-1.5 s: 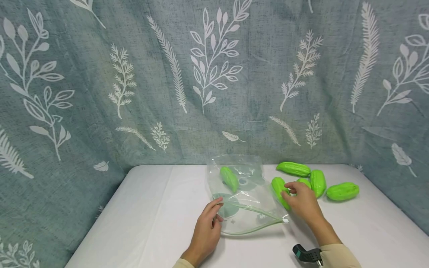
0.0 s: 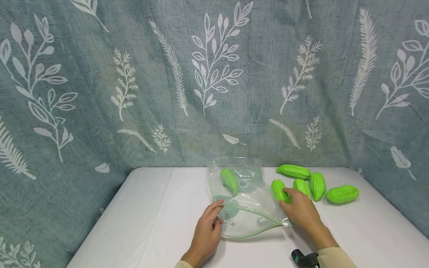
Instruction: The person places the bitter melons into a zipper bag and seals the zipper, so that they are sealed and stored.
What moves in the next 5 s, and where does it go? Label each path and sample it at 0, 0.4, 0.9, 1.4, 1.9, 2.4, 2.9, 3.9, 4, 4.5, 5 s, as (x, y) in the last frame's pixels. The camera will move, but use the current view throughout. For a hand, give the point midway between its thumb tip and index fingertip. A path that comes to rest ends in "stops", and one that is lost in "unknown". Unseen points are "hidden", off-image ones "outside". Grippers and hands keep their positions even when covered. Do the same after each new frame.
right hand: (284, 193) (284, 194) (284, 193) (287, 192) (289, 190) (289, 190) (294, 190) stops

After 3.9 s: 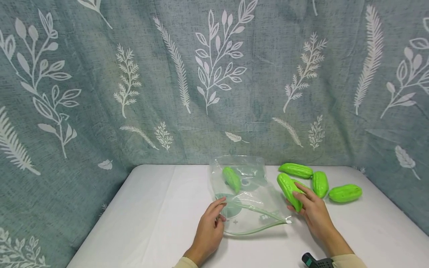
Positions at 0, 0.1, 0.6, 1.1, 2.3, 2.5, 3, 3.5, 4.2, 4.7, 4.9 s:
green bitter melon: (290, 192) (290, 192) (287, 194) (290, 195) (293, 195) (292, 195) (289, 194) (286, 194) (283, 196) (276, 198) (275, 198)
right hand: (296, 184) (296, 185) (294, 187) (296, 187) (299, 188) (298, 188) (295, 188) (293, 187) (290, 188) (284, 191) (283, 192)

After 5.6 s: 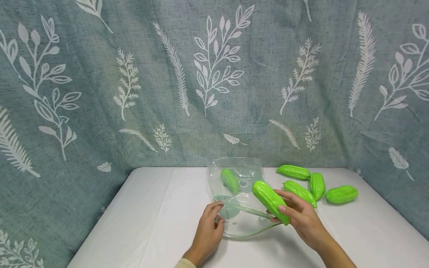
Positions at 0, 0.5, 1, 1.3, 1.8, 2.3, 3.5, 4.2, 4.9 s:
green bitter melon: (271, 202) (269, 204) (261, 210) (257, 214) (253, 218) (250, 222) (247, 229) (254, 221) (252, 217)
right hand: (279, 196) (277, 199) (271, 205) (267, 209) (263, 212) (260, 215) (256, 223) (259, 214) (257, 214)

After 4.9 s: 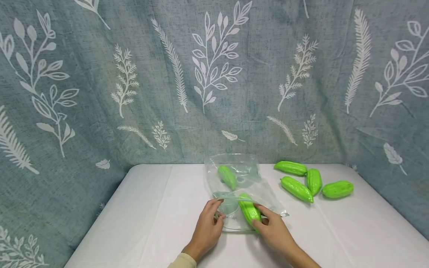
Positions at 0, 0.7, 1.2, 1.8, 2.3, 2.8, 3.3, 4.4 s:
green bitter melon: (250, 211) (247, 209) (248, 206) (245, 197) (244, 191) (244, 189) (240, 187) (240, 181)
right hand: (255, 209) (254, 207) (253, 205) (252, 200) (250, 192) (248, 193) (246, 186) (248, 183)

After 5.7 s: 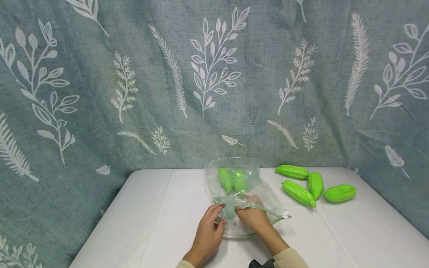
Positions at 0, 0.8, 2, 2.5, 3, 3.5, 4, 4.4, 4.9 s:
right hand: (242, 201) (242, 219) (277, 200) (291, 195) (309, 193) (318, 193) (317, 195) (312, 194) (309, 192)

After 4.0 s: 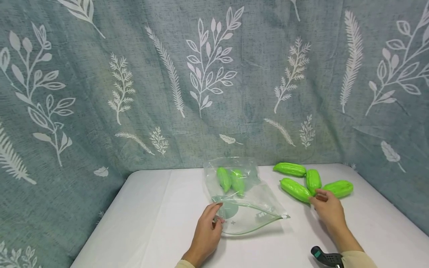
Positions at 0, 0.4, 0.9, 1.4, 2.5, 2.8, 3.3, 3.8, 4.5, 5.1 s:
right hand: (315, 192) (310, 191) (307, 189) (307, 190) (308, 190) (311, 187) (310, 188) (306, 188) stops

